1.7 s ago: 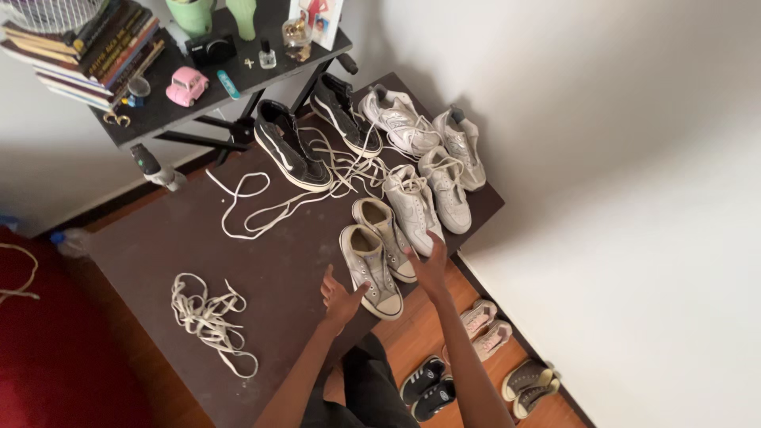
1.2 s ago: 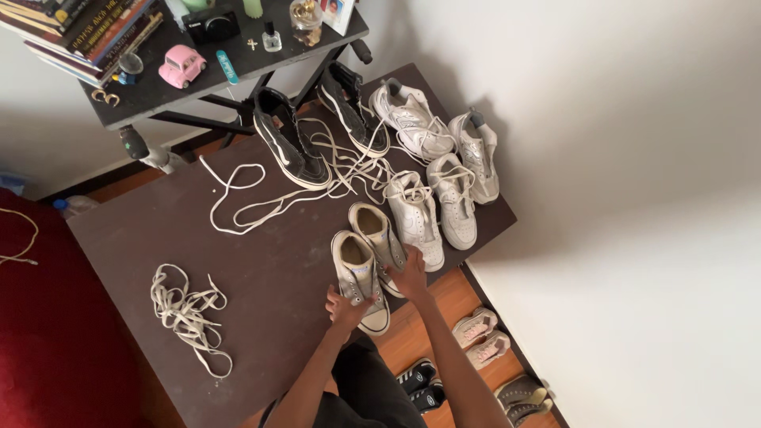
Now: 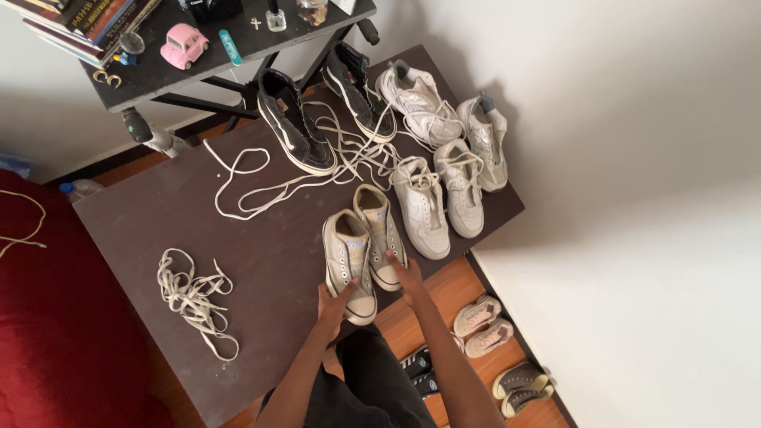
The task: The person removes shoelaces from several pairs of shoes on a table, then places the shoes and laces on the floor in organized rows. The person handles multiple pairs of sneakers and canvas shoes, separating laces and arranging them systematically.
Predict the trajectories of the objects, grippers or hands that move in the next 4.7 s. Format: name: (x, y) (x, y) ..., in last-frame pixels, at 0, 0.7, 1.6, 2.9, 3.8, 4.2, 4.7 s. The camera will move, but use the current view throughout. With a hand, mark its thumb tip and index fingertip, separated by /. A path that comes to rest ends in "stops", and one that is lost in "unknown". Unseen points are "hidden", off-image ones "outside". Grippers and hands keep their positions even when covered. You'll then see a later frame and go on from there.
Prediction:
gray canvas sneaker: (348, 265) (318, 290) outside outside outside outside outside
gray canvas sneaker: (380, 235) (376, 300) outside outside outside outside outside
left hand: (355, 282)/(337, 281) (318, 312)/(313, 291) outside outside outside outside outside
right hand: (388, 253)/(396, 257) (382, 323)/(378, 318) outside outside outside outside outside

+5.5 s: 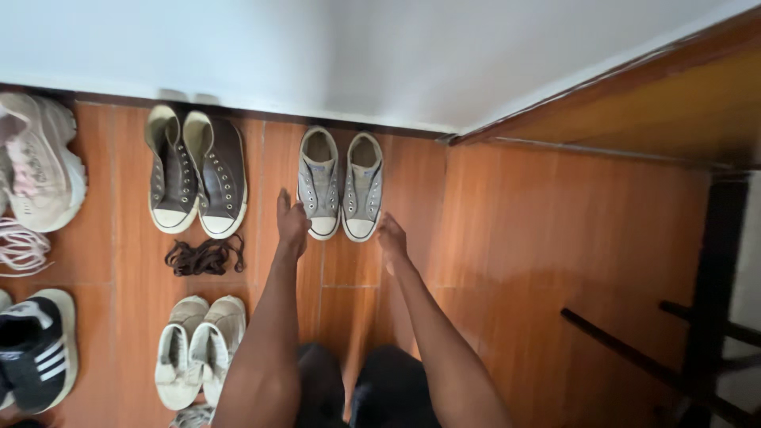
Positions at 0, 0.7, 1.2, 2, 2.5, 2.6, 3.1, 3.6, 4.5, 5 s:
left hand: (300, 206)/(284, 190) outside/(297, 382) outside unknown
right hand: (375, 223)/(381, 207) (352, 391)/(341, 380) unknown

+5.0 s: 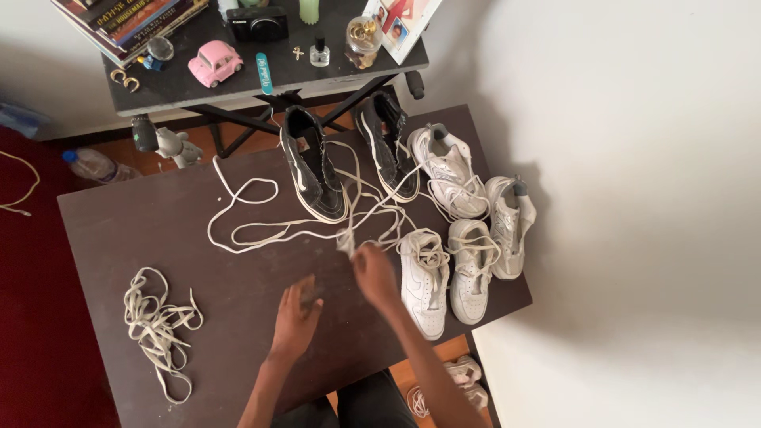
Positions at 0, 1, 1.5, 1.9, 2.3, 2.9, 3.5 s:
white leather sneaker: (424, 283) (424, 283) (407, 307) (413, 312) (415, 300) stops
off-white shoelace: (350, 239) (264, 346) (148, 328) (187, 286) (291, 320) (268, 340) (264, 327)
off-white shoelace: (291, 227) (291, 227) (291, 227) (291, 227) (291, 227) (291, 227) (295, 207)
left hand: (319, 300)/(310, 277) (222, 362)/(238, 383) outside/(33, 326) (97, 325)/(137, 315) (297, 316)/(317, 337) (280, 336)/(280, 362) (276, 339)/(284, 358)
right hand: (357, 259)/(358, 258) (340, 302)/(342, 306) (359, 298)/(359, 296) (375, 278)/(369, 285) (323, 332)/(319, 345) (379, 244)/(379, 245) (365, 210)/(367, 215)

